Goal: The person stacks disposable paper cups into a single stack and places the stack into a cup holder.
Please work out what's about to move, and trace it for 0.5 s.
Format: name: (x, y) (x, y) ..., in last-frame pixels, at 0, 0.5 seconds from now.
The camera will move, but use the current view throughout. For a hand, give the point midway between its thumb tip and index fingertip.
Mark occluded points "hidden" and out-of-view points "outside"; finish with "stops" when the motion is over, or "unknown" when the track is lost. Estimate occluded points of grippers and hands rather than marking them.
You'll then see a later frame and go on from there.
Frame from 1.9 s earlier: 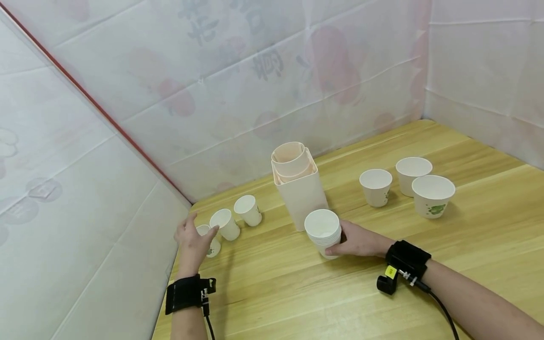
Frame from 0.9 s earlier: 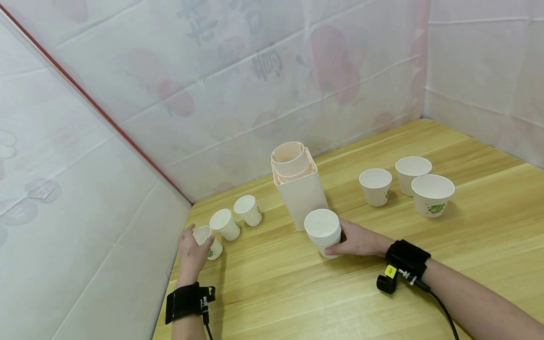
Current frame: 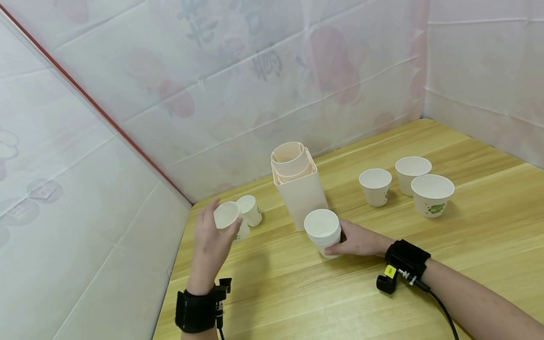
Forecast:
white paper cup: (231, 221) (266, 216)
left hand: (231, 212) (269, 205)

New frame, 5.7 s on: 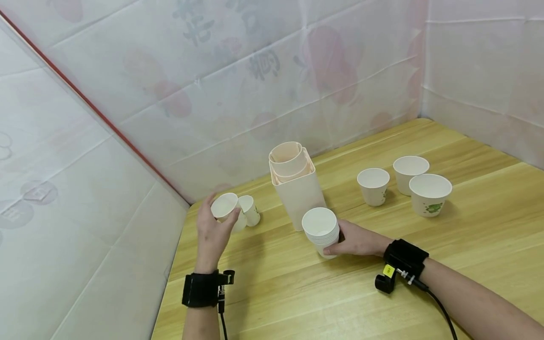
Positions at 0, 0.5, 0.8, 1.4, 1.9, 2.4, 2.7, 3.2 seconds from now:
white paper cup: (229, 212) (261, 209) (281, 208) (303, 204) (313, 213) (320, 221) stops
stack of white paper cups: (322, 232) (322, 233) (321, 233) (324, 235) (327, 238) (327, 243) stops
left hand: (229, 202) (263, 199) (284, 199) (309, 198) (320, 208) (327, 218) stops

